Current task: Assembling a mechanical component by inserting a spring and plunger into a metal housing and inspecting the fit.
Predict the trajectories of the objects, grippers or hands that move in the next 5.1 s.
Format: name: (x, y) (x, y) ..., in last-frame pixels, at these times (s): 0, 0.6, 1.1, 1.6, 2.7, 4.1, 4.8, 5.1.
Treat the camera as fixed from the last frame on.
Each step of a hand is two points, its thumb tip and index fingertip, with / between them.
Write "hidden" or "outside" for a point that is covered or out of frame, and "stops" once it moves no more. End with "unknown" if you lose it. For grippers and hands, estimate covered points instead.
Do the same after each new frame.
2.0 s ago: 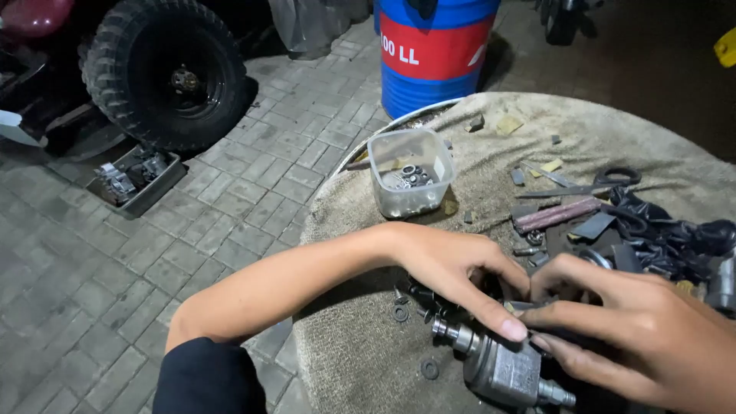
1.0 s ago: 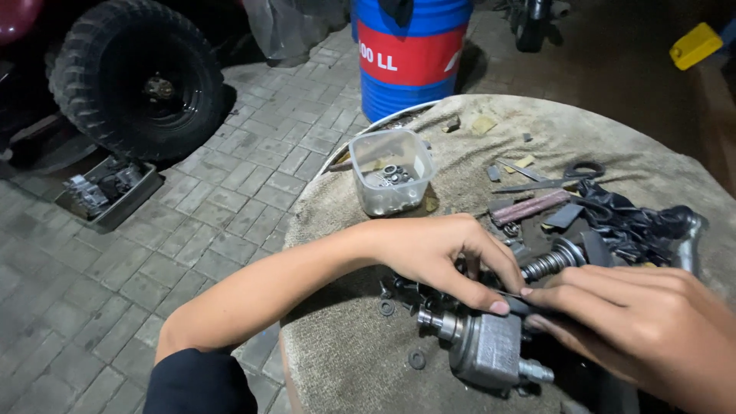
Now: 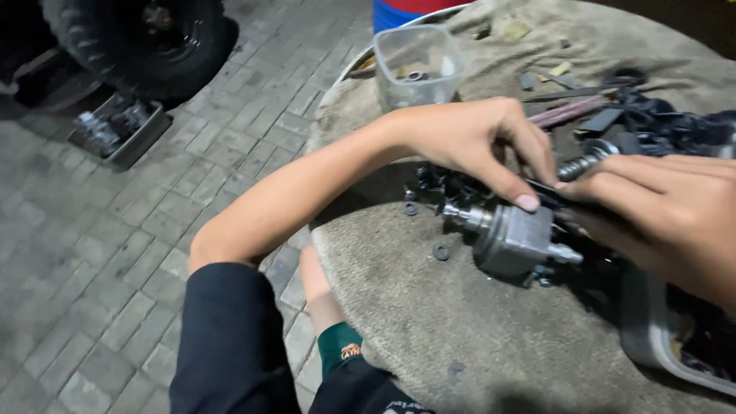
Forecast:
dark grey folded sandpaper: (550, 193) (569, 201) (548, 193) (536, 190) (544, 178) (543, 195) (529, 186) (565, 125)
left hand: (533, 209)/(555, 200) (544, 206)/(556, 202) (525, 202)/(547, 188) (516, 196)/(552, 171) (477, 247)/(548, 192) (475, 253)/(515, 199) (475, 255)/(520, 202) (476, 246)/(529, 200)
right hand: (563, 214)/(567, 192) (572, 216)/(566, 187) (561, 217)/(557, 199) (558, 217)/(549, 202) (549, 182)/(548, 181) (559, 234)/(540, 194) (554, 212)/(533, 185) (588, 136)/(562, 131)

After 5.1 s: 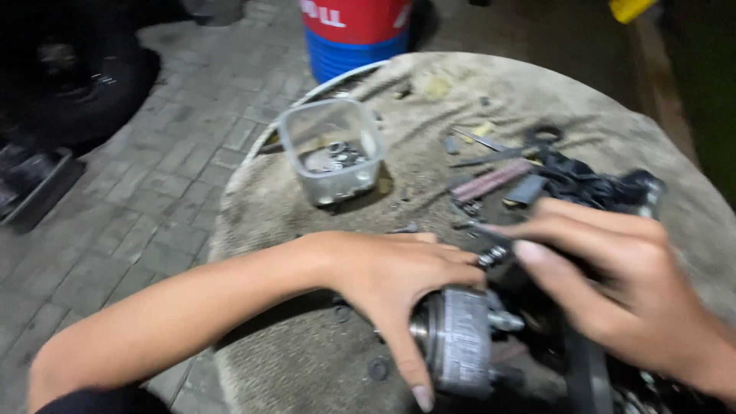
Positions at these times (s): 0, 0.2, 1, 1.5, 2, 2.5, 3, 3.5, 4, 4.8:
dark grey folded sandpaper: (497, 233) (514, 258) (494, 262) (471, 291) (465, 305) (463, 310) (465, 304) (463, 300) (460, 297) (451, 292)
left hand: (416, 401)/(471, 304) (471, 330)/(470, 316) (479, 269)/(486, 254) (477, 277)/(488, 281) (486, 272)/(450, 283) (486, 271)/(444, 282) (485, 268)/(444, 281) (472, 267)/(436, 279) (472, 264)/(436, 278) (485, 265)/(434, 277)
right hand: (522, 251)/(495, 237) (541, 274)/(503, 251) (514, 265)/(490, 252) (489, 315)/(460, 294) (492, 341)/(461, 310) (485, 352)/(464, 315) (488, 332)/(468, 302) (481, 333)/(467, 303) (479, 338)/(461, 298) (480, 327)/(445, 291)

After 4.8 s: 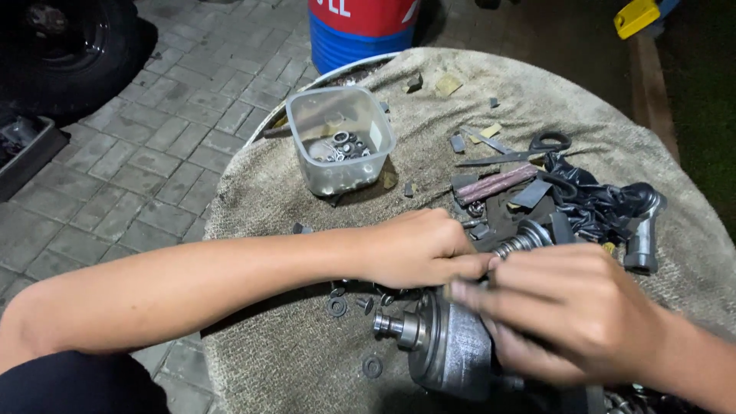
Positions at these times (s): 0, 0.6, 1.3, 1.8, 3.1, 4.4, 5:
dark grey folded sandpaper: (462, 290) (462, 325) (504, 306) (657, 230) (561, 204) (571, 252) (581, 264)
metal plunger shaft with spring: (520, 243) (520, 243) (520, 243) (520, 243) (514, 236) (507, 222) (500, 258)
left hand: (493, 265)/(439, 274) (495, 266)/(435, 269) (456, 233)/(481, 235) (493, 344)/(506, 292) (509, 217)/(528, 197) (509, 248)/(536, 217) (512, 300)/(538, 243)
right hand: (491, 326)/(456, 289) (496, 344)/(454, 325) (553, 322)/(502, 287) (650, 210)/(638, 257) (527, 231)/(499, 207) (597, 257)/(550, 235) (548, 292)/(551, 242)

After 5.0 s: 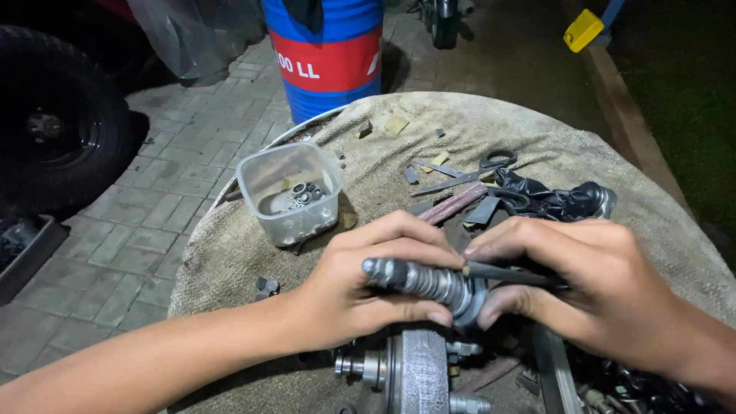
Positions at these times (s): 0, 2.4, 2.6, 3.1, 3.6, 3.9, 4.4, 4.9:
dark grey folded sandpaper: (512, 275) (467, 279) (466, 280) (453, 280) (498, 201) (507, 199) (493, 226) (465, 241)
metal plunger shaft with spring: (428, 283) (437, 296) (434, 298) (434, 301) (436, 263) (396, 207) (425, 247) (433, 261)
left hand: (443, 323)/(457, 263) (444, 273)/(460, 263) (443, 281)/(458, 259) (446, 293)/(453, 276) (438, 288)/(448, 256) (405, 232)/(407, 192) (424, 261)/(434, 229) (434, 282)/(442, 246)

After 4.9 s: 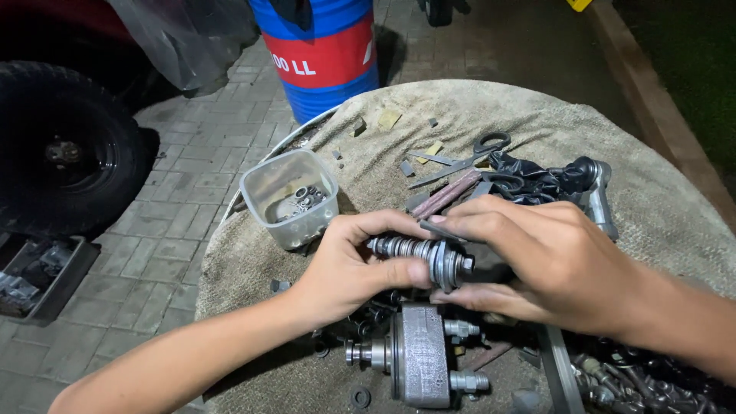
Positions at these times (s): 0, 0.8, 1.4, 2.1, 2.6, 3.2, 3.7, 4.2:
dark grey folded sandpaper: (451, 233) (471, 243) (473, 259) (467, 259) (451, 242) (457, 250) (464, 251) (485, 215)
metal plunger shaft with spring: (423, 254) (422, 267) (447, 273) (429, 272) (427, 272) (430, 276) (425, 277) (426, 251)
left hand: (425, 273)/(432, 239) (434, 296)/(430, 241) (422, 294)/(442, 266) (443, 318)/(428, 247) (436, 306)/(430, 249) (434, 301)/(426, 256) (433, 305)/(428, 256) (419, 277)/(420, 240)
right hand: (447, 298)/(450, 223) (450, 325)/(451, 232) (459, 299)/(438, 264) (453, 310)/(447, 228) (458, 303)/(450, 230) (458, 318)/(451, 239) (462, 312)/(456, 237) (475, 293)/(472, 201)

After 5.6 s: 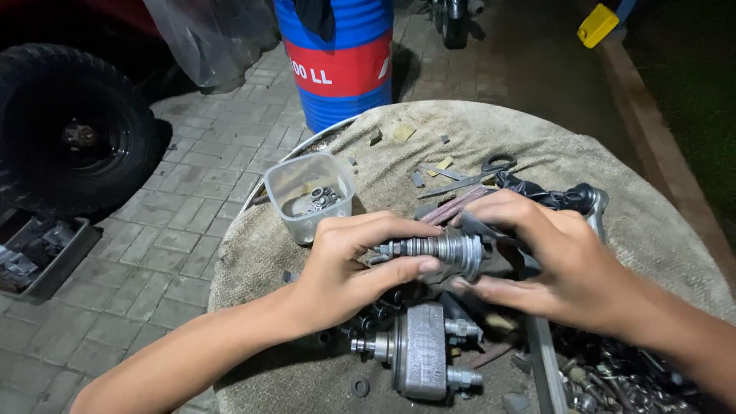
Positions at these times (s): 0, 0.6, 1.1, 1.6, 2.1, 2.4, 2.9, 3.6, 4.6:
dark grey folded sandpaper: (492, 239) (491, 239) (464, 267) (478, 249) (453, 269) (453, 265) (453, 269) (466, 278) (422, 295)
metal plunger shaft with spring: (439, 250) (435, 247) (425, 275) (412, 270) (403, 262) (398, 259) (387, 250) (415, 265) (410, 245)
left hand: (432, 269)/(436, 237) (428, 264)/(432, 228) (430, 281)/(434, 256) (420, 253)/(438, 255) (446, 292)/(436, 258) (440, 280)/(430, 267) (428, 252)/(420, 250) (470, 287)/(448, 274) (398, 179)/(429, 218)
right hand: (472, 291)/(472, 218) (455, 299)/(460, 231) (458, 307)/(453, 263) (481, 265)/(472, 245) (471, 278)/(457, 266) (468, 282)/(467, 259) (470, 259)/(457, 229) (472, 254)/(479, 234) (447, 289)/(424, 292)

